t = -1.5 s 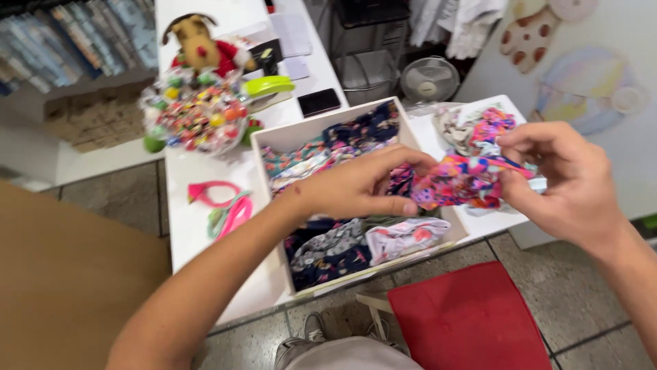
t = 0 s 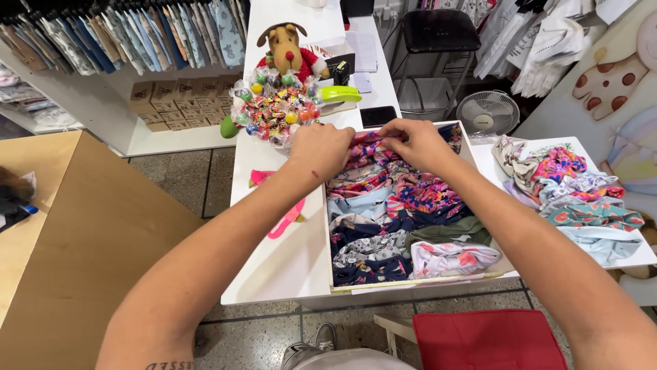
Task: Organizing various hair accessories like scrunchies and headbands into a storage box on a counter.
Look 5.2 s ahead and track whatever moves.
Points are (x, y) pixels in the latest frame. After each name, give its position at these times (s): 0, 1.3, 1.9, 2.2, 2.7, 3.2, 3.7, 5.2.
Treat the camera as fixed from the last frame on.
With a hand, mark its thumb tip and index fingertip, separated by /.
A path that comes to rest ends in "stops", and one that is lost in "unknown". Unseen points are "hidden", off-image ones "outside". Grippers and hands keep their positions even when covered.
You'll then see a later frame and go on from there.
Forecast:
light blue bow headband: (595, 244) (595, 244) (577, 245) (571, 252) (587, 267) (471, 191) (432, 167) (444, 161)
teal headband with orange fruit print: (593, 216) (593, 216) (593, 216) (593, 216) (593, 216) (593, 216) (593, 216) (579, 226)
left hand: (347, 150)/(345, 142) (391, 173)/(384, 156) (395, 189)/(392, 169) (401, 189)/(405, 172) (496, 299)/(515, 221) (420, 210)/(422, 192) (400, 168)/(394, 160) (415, 171)/(412, 157)
right hand: (381, 144)/(379, 134) (592, 145)/(585, 145) (591, 265)/(622, 246) (604, 279)/(613, 269) (622, 271)/(627, 259) (510, 182)/(515, 169) (466, 156)/(465, 146) (595, 243)/(648, 225)

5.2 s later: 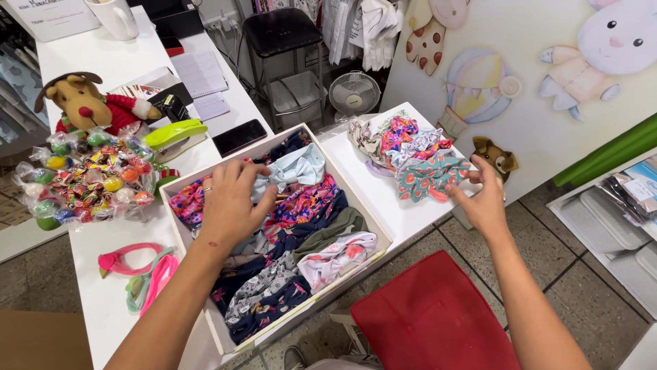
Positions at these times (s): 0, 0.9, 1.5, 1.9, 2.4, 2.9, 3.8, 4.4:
teal headband with orange fruit print: (433, 177) (411, 187) (266, 254) (247, 240) (230, 209) (231, 210) (248, 200) (250, 197)
left hand: (275, 189)/(267, 175) (297, 203)/(293, 168) (230, 262)/(235, 243) (206, 269)/(198, 259) (202, 228)/(195, 220) (199, 228)/(192, 223) (234, 209)/(232, 192) (235, 208)/(233, 202)
right hand: (445, 188)/(473, 159) (434, 183)/(447, 175) (295, 253)/(274, 230) (286, 237)/(285, 221) (258, 197)/(251, 179) (261, 186)/(250, 181) (264, 190)/(256, 183) (273, 177)/(273, 169)

